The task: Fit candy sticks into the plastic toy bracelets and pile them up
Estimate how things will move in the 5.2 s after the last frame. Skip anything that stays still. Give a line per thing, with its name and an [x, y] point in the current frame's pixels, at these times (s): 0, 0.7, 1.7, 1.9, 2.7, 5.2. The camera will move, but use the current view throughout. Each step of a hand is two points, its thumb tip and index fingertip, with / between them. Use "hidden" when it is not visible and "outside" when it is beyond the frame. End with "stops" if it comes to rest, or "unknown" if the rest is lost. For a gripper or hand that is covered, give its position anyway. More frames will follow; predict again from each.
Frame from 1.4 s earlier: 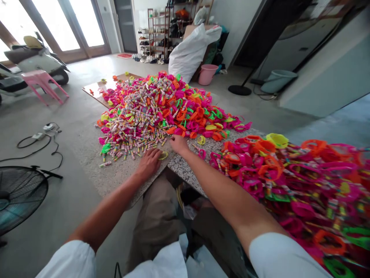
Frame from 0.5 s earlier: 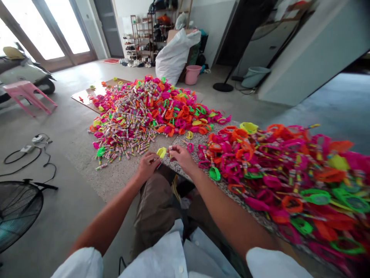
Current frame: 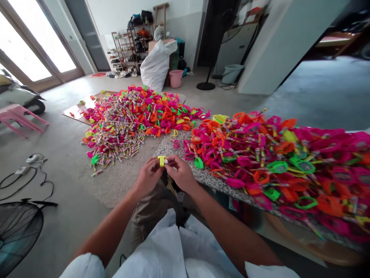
yellow toy bracelet: [162, 161] [162, 168] [163, 175] [164, 175] [169, 178] hidden
wrapped candy stick: [167, 161] [169, 165] [180, 175] [181, 174] [183, 179] hidden
left hand: [163, 168]/[165, 165] [164, 171]/[165, 172] [172, 179]/[169, 177] [173, 180]/[170, 180] [179, 184]/[171, 186] [174, 137]/[180, 134]
right hand: [165, 165]/[165, 163] [171, 169]/[167, 163] [174, 174]/[168, 173] [175, 175]/[169, 173] [180, 181]/[175, 181] [218, 144]/[215, 146]

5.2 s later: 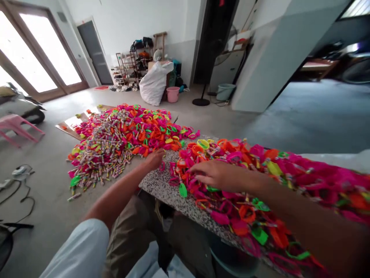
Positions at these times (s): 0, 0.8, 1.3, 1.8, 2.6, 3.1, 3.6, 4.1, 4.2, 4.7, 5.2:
yellow toy bracelet: hidden [129, 172] [116, 199] [115, 197] [101, 199] [115, 198] [124, 200] [125, 197] [126, 197] [130, 206] [130, 209]
wrapped candy stick: hidden hidden hidden hidden hidden [127, 194] [133, 201] [137, 203] [137, 203] [136, 205] [136, 206]
left hand: [160, 158]/[166, 154] [131, 174]/[132, 174] [116, 198]/[118, 199] [119, 195]/[121, 197] [108, 202]/[109, 198] [119, 203]/[122, 200] [129, 207]/[132, 203] [131, 206]/[130, 204] [132, 206]/[131, 205] [137, 209]/[132, 208] [137, 209]/[138, 206]
right hand: [194, 177]/[192, 177] [158, 165]/[159, 164] [319, 146]/[323, 154] unknown

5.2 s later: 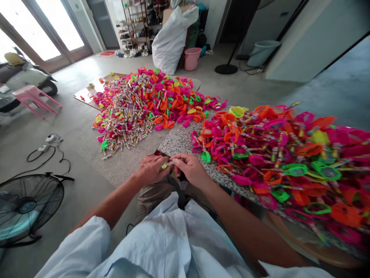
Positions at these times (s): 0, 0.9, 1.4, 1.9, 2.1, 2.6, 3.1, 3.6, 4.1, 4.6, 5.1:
yellow toy bracelet: [165, 165] [168, 166] [231, 128] [311, 132] [349, 134] stops
wrapped candy stick: [172, 163] [175, 161] [245, 135] hidden hidden hidden hidden hidden hidden hidden hidden
pink toy bracelet: hidden hidden hidden hidden hidden [171, 125] [133, 151] [126, 157] [143, 157] [148, 160] [155, 160]
wrapped candy stick: hidden hidden hidden hidden hidden hidden hidden [140, 141] [149, 154] [163, 157] [162, 161]
left hand: [170, 167]/[169, 165] [174, 166]/[170, 168] [174, 155]/[173, 139] [152, 154]/[153, 152] [152, 153]/[153, 152] [150, 150]/[151, 148] [137, 152]/[136, 150] [128, 158]/[128, 157] [148, 161]/[145, 157] [152, 158]/[150, 156] [160, 164]/[161, 161]
right hand: [172, 160]/[170, 162] [175, 158]/[174, 162] [242, 134]/[239, 132] [323, 104]/[320, 109] [217, 112]/[214, 114] [171, 129]/[171, 129] [146, 141]/[142, 140] [141, 142]/[140, 141] [148, 157]/[149, 156] [162, 160]/[164, 160] [163, 165]/[162, 163]

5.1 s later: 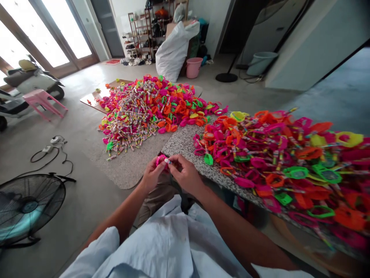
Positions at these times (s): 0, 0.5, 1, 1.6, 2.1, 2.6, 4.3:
pink toy bracelet: [161, 160] [161, 161] [166, 163] [167, 165] [167, 169] [168, 171] hidden
wrapped candy stick: [168, 161] [172, 163] [174, 165] [179, 167] [181, 164] [181, 168] hidden
left hand: [166, 163]/[166, 161] [166, 166]/[167, 164] [170, 168]/[171, 165] [171, 169]/[172, 167] [174, 172]/[172, 169] [177, 175]/[175, 171] [149, 140]/[151, 134]
right hand: [169, 164]/[168, 162] [173, 167]/[170, 163] [177, 167]/[171, 164] [178, 168]/[172, 167] [176, 166]/[174, 164] [178, 169]/[175, 169] unknown

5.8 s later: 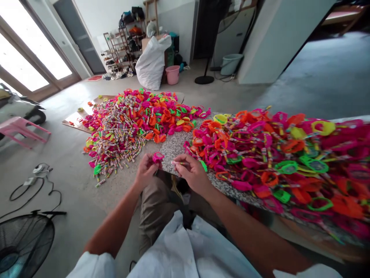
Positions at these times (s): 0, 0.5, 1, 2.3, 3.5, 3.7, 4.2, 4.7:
pink toy bracelet: [157, 158] [168, 165] [169, 164] [168, 171] [171, 181] [174, 180] [317, 110] hidden
wrapped candy stick: [176, 163] [181, 167] [180, 165] [182, 175] [184, 178] [187, 177] hidden hidden
left hand: [159, 162]/[156, 161] [167, 168]/[166, 167] [170, 166]/[170, 164] [175, 176]/[172, 168] [179, 183]/[178, 178] [181, 182]/[181, 177] [140, 160]/[139, 156] [138, 157]/[139, 153]
right hand: [175, 164]/[175, 163] [182, 166]/[180, 164] [177, 166]/[176, 161] [179, 177]/[177, 174] [183, 178]/[183, 176] [185, 177]/[184, 176] [326, 114]/[318, 110] [257, 109]/[251, 115]

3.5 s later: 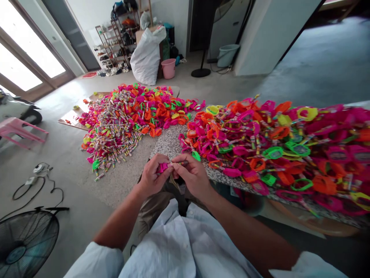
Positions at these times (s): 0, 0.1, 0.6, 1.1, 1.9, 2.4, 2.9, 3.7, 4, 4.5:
pink toy bracelet: [163, 168] [166, 167] [302, 96] hidden hidden hidden hidden hidden hidden hidden
orange toy bracelet: hidden hidden hidden hidden [152, 134] [125, 161] [124, 165] [141, 160] [145, 162] [148, 164]
wrapped candy stick: hidden hidden hidden hidden [138, 156] [136, 158] [135, 158] [149, 162] [151, 164] [154, 164]
left hand: [171, 169]/[170, 165] [173, 168]/[173, 164] [137, 154]/[136, 149] [135, 151]/[137, 148] [135, 157]/[135, 153] [124, 161]/[126, 160] [126, 166]/[127, 166] [145, 165]/[145, 159] [149, 167]/[148, 165] [154, 168]/[150, 171]
right hand: [174, 164]/[175, 163] [176, 163]/[175, 163] [309, 100]/[303, 96] [246, 98]/[241, 104] [152, 135]/[156, 133] [136, 158]/[135, 158] [136, 159]/[137, 159] [148, 164]/[145, 163] [149, 165]/[146, 164] [152, 165]/[150, 165]

